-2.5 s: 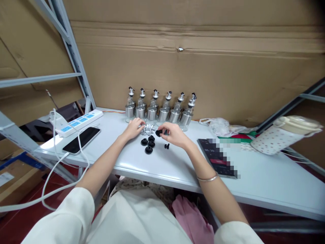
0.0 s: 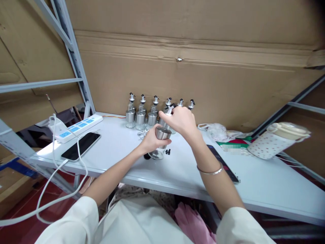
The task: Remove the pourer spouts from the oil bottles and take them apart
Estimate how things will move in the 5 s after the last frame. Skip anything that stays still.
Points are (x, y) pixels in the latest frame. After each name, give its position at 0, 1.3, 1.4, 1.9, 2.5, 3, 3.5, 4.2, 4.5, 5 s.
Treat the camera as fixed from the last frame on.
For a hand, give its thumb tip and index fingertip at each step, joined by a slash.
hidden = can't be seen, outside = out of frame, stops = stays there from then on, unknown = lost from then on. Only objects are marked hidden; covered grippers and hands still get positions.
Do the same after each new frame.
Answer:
glass oil bottle with steel sleeve: (162, 136) (155, 140) (154, 141) (156, 139) (156, 137) (177, 120) (185, 124) stops
silver pourer spout: (171, 109) (165, 113) (165, 113) (169, 114) (169, 111) (189, 105) (191, 111) (176, 122) (160, 132) (159, 136)
black pourer lever: (175, 106) (170, 106) (171, 106) (173, 109) (177, 112) (194, 107) (193, 114) (179, 124) (166, 132) (166, 135)
left hand: (171, 142)/(165, 133) (153, 136)/(167, 138) (150, 134)/(165, 138) (152, 133)/(166, 139) (155, 132)/(165, 134) (132, 118)/(132, 117) (135, 118)/(133, 115) (157, 132)/(155, 121) (162, 138)/(162, 128) (159, 139)/(161, 136)
right hand: (161, 113)/(170, 121) (160, 104)/(161, 117) (161, 103)/(160, 117) (174, 105)/(165, 115) (159, 111)/(166, 112) (180, 109)/(186, 106) (187, 115)/(189, 113) (171, 117)/(176, 121) (155, 131)/(164, 127) (159, 133)/(164, 131)

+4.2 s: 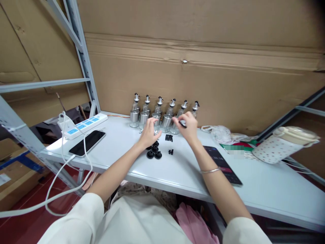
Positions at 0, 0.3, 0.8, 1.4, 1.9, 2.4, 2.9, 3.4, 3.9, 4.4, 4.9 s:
silver pourer spout: (180, 122) (164, 131) (163, 136) (161, 138) (161, 138) (160, 137) (156, 133) stops
black pourer lever: (183, 125) (169, 132) (169, 135) (165, 135) (164, 135) (169, 133) (173, 135) (176, 140) (175, 140) (175, 140) (173, 139)
left hand: (160, 132)/(159, 121) (166, 138)/(166, 128) (163, 139)/(164, 136) (164, 142)/(161, 139) (162, 140)/(160, 142) (161, 138)/(158, 142) (158, 134)/(155, 137) stops
right hand: (175, 117)/(179, 122) (159, 131)/(168, 127) (163, 133)/(167, 131) (158, 134)/(166, 136) (157, 135)/(165, 136) (164, 129)/(163, 140) (172, 136)/(173, 134) (181, 137)/(176, 136) (179, 140)/(175, 141) (179, 140)/(175, 139) (178, 139)/(172, 139)

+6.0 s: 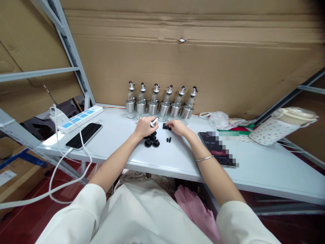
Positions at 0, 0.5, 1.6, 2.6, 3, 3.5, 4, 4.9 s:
small black spout plug: (158, 119) (159, 119) (161, 123) (169, 132) (168, 137) (167, 138) stops
right hand: (173, 126)/(166, 126) (172, 127)/(163, 127) (159, 119)/(165, 125) (168, 132)/(169, 131) (169, 138)/(169, 137) (165, 140)/(168, 138) (165, 140)/(167, 138) (169, 143)/(168, 140)

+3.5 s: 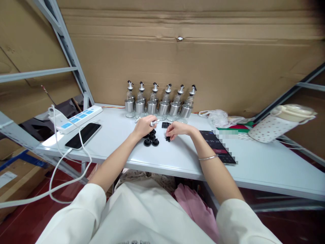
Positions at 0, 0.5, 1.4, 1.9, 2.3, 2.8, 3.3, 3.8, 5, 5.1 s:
silver pourer spout: (154, 123) (154, 123) (154, 123) (155, 123) (154, 121) (156, 121) (153, 118) (149, 117) (140, 114) (144, 117)
black round pourer stopper: hidden hidden hidden hidden hidden (161, 122) (156, 118) (154, 119) (165, 112) (164, 113)
left hand: (155, 123)/(155, 123) (155, 123)/(156, 124) (155, 124)/(156, 124) (159, 124)/(156, 124) (160, 121)/(160, 113) (160, 122)/(160, 116) (152, 112)/(150, 121) (150, 109)/(146, 121) (139, 109)/(138, 118) (144, 114)/(143, 117)
right hand: (164, 139)/(167, 137) (164, 139)/(167, 137) (168, 142)/(168, 138) (165, 137)/(167, 134) (157, 124)/(153, 124) (157, 118)/(163, 123) (155, 114)/(160, 124) (154, 120)/(156, 123) (167, 115)/(164, 112) (167, 116)/(163, 112)

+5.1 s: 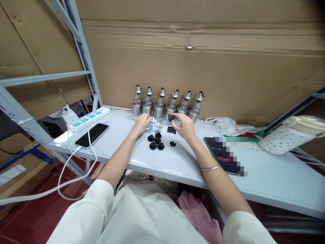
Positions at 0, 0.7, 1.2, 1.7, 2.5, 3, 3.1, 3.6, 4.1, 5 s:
glass oil bottle with steel sleeve: hidden hidden hidden hidden hidden hidden hidden (197, 107) (204, 106) (158, 109)
black round pourer stopper: (171, 117) (168, 119) (168, 121) (165, 137) hidden hidden hidden (162, 139) stops
silver pourer spout with black lever and stopper: (201, 96) (201, 96) (201, 96) (201, 96) (201, 96) (201, 96) (201, 96) (201, 96) (214, 89) (173, 90)
left hand: (151, 117)/(150, 120) (149, 115)/(150, 120) (141, 113)/(142, 118) (147, 117)/(146, 122) (151, 124)/(150, 120) (151, 122)/(150, 119) (150, 121)/(149, 117) (135, 113)/(133, 109) (134, 112)/(132, 109) (160, 118)/(153, 105)
right hand: (174, 120)/(171, 117) (171, 121)/(168, 117) (172, 124)/(167, 119) (170, 137)/(164, 136) (147, 148)/(148, 131) (143, 145)/(144, 134) (143, 144)/(144, 134) (199, 98)/(204, 96) (207, 93)/(210, 93) (160, 84)/(167, 86)

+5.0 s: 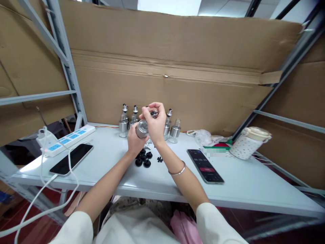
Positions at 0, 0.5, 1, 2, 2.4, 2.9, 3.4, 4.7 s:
glass oil bottle with steel sleeve: (143, 127) (155, 141) (146, 151) (147, 142) (154, 134) (179, 132) (177, 134) (174, 132)
silver pourer spout with black lever and stopper: (154, 114) (164, 115) (164, 118) (164, 124) (170, 119) (187, 121) (184, 122) (181, 123)
left hand: (146, 134)/(138, 123) (156, 154)/(159, 147) (134, 158)/(151, 164) (141, 150)/(154, 146) (147, 136)/(153, 135) (121, 129)/(117, 123) (123, 129)/(119, 123) (124, 129)/(119, 124)
right hand: (143, 108)/(149, 109) (154, 104)/(160, 110) (161, 99)/(161, 107) (152, 129)/(156, 132) (159, 122)/(162, 126) (182, 124)/(183, 126) (179, 126)/(180, 128) (177, 126)/(177, 127)

